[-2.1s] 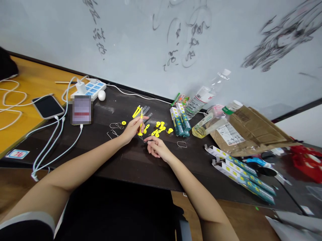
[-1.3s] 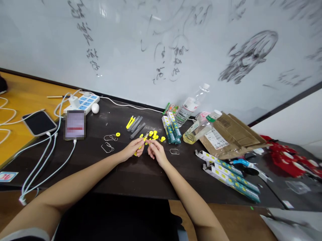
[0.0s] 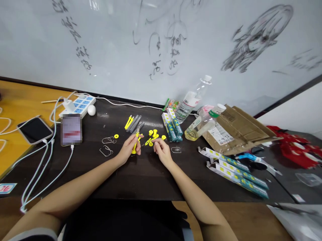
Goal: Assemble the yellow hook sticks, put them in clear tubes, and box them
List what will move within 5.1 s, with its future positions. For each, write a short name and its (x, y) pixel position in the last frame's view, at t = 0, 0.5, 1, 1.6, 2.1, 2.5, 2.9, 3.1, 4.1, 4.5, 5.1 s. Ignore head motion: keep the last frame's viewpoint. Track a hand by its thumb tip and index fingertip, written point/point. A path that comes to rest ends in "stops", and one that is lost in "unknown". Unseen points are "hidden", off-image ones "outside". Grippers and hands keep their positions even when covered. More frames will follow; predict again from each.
yellow hook stick with spring: (135, 145) (138, 147) (144, 151) (143, 157) (139, 149) (140, 152) (141, 155) (142, 156) (139, 155) (139, 155) (132, 162)
flat yellow connector piece: hidden hidden hidden (153, 143) (156, 141) (152, 147) (154, 149) (154, 148) (152, 151) (151, 152) (150, 151)
left hand: (139, 137)/(143, 138) (144, 142)/(146, 143) (148, 153)/(150, 152) (148, 158)/(152, 155) (144, 147)/(146, 148) (145, 148)/(146, 151) (146, 148)/(146, 154) (146, 149)/(147, 151) (145, 155)/(144, 156) stops
right hand: (156, 143)/(152, 143) (157, 142)/(154, 141) (165, 138)/(163, 136) (155, 143)/(153, 141) (157, 143)/(156, 143) (152, 149)/(153, 148) (147, 150)/(148, 150) (147, 150)/(149, 150) (148, 153)/(148, 153) (147, 155)/(148, 155) (149, 152)/(148, 151)

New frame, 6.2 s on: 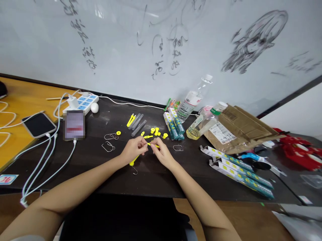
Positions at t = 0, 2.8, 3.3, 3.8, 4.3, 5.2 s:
yellow hook stick with spring: (136, 158) (136, 153) (136, 153) (142, 151) (141, 135) (151, 143)
flat yellow connector piece: (154, 145) (152, 143) (153, 144) (155, 139) (159, 137) (150, 165)
right hand: (151, 146)/(151, 147) (152, 144)/(152, 145) (152, 144)/(152, 146) (154, 140)/(157, 141) (160, 138)/(162, 139) (151, 144)/(150, 146)

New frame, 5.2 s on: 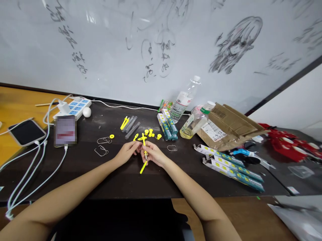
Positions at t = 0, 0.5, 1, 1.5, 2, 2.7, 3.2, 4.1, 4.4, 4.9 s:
yellow hook stick with spring: (144, 145) (138, 154) (138, 154) (131, 144) (130, 142) (128, 146) (129, 145) (125, 144) (128, 144) (134, 156)
flat yellow connector piece: (143, 167) (144, 179) (141, 178) (143, 162) (141, 159) (136, 162) (136, 166) (131, 166) (134, 165) (141, 146)
left hand: (139, 143)/(143, 146) (137, 139)/(140, 140) (137, 138)/(141, 142) (130, 129)/(133, 129) (127, 129)/(131, 127) (128, 130)/(132, 130) (129, 130)/(133, 130) (126, 129)/(130, 130) (127, 129)/(131, 131) (146, 152)/(144, 152)
right hand: (143, 146)/(144, 148) (138, 154)/(137, 156) (139, 150)/(135, 150) (137, 159)/(134, 149) (138, 153)/(132, 154) (137, 157)/(131, 154) (138, 157)/(132, 155) (142, 149)/(138, 148) (136, 159)/(133, 150) (144, 146)/(139, 144)

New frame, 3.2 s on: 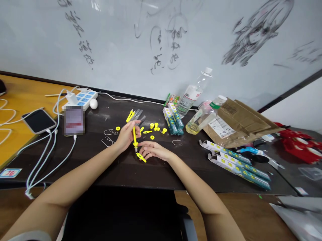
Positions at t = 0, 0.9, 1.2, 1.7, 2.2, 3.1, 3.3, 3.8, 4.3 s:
yellow hook stick with spring: (135, 137) (131, 136) (134, 135) (140, 147) (138, 145) (140, 140) (140, 141) (139, 143) (136, 144)
flat yellow connector piece: (141, 157) (136, 156) (140, 156) (147, 138) (145, 134) (151, 129) stops
clear plastic tube: (141, 120) (141, 120) (141, 120) (141, 120) (132, 125) (168, 119) (162, 122) (149, 125) (147, 130)
left hand: (136, 122)/(139, 122) (132, 121)/(136, 122) (133, 121)/(137, 123) (152, 144)/(149, 144) (144, 135)/(146, 139) (146, 135)/(146, 142) (147, 135)/(147, 143) (141, 134)/(142, 132) (136, 129)/(140, 129)
right hand: (143, 149)/(137, 146) (148, 141)/(143, 140) (141, 151)/(138, 142) (149, 139)/(144, 136) (139, 126)/(136, 126) (175, 117)/(175, 120) (167, 119)/(168, 121) (151, 129)/(151, 126) (137, 147)/(138, 139)

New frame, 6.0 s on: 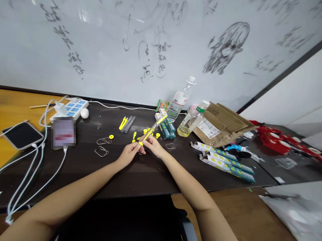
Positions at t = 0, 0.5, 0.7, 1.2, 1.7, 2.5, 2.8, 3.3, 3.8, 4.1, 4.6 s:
yellow hook stick with spring: (146, 137) (148, 136) (149, 137) (148, 138) (148, 138) (148, 141) (151, 141) (144, 140) (136, 137) (135, 136) (128, 131)
flat yellow connector piece: (161, 120) (158, 120) (158, 119) (156, 119) (156, 119) (163, 125) (166, 130) (160, 131) (152, 134) (153, 134) (146, 129)
clear plastic tube: (150, 132) (151, 131) (152, 131) (151, 133) (150, 133) (153, 136) (156, 138) (149, 136) (141, 136) (141, 136) (134, 130)
left hand: (142, 145)/(144, 151) (144, 145)/(146, 149) (146, 148)/(146, 152) (148, 149)/(147, 152) (145, 144)/(145, 149) (145, 146)/(145, 150) (145, 147)/(144, 152) (140, 142)/(139, 147) (132, 134)/(130, 138) (132, 133)/(129, 136) (123, 129)/(120, 131)
right hand: (143, 142)/(141, 140) (144, 140)/(143, 140) (146, 142)/(144, 142) (146, 145)/(143, 144) (146, 144)/(144, 144) (154, 132)/(149, 129) (172, 123)/(163, 123) (166, 125)/(158, 125) (156, 131)/(150, 129) (155, 132)/(149, 131) (140, 146)/(138, 145)

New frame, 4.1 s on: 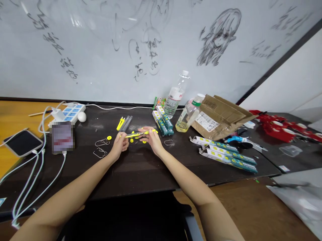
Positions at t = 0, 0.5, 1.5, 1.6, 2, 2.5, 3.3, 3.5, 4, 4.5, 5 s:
yellow hook stick with spring: (131, 136) (124, 131) (125, 131) (124, 131) (125, 132) (124, 132) (123, 132) (124, 132) stops
flat yellow connector piece: (149, 132) (142, 127) (143, 129) (143, 130) (143, 130) (142, 129) (143, 128) (145, 128) (147, 128) (146, 129) (145, 131)
clear plastic tube: (137, 135) (130, 129) (132, 130) (132, 130) (132, 131) (131, 131) (131, 130) (132, 130) (133, 130) stops
yellow end cap: (155, 133) (155, 133) hidden hidden hidden (155, 133) (154, 124) (151, 127) (151, 127) (150, 128) (148, 129)
left hand: (128, 133)/(126, 136) (119, 129)/(116, 132) (119, 131)/(116, 133) (120, 131)/(117, 133) (120, 131)/(117, 133) (120, 132)/(117, 133) (120, 131)/(115, 134) (120, 132)/(115, 135) (121, 132)/(116, 135) stops
right hand: (150, 130)/(145, 129) (138, 145)/(136, 144) (148, 130)/(149, 128) (148, 130)/(148, 129) (147, 131)/(149, 130) (157, 126)/(157, 124) (156, 125)/(155, 122) (152, 128)/(151, 124) (151, 128)/(151, 124) (150, 130)/(150, 125) (148, 131)/(149, 128)

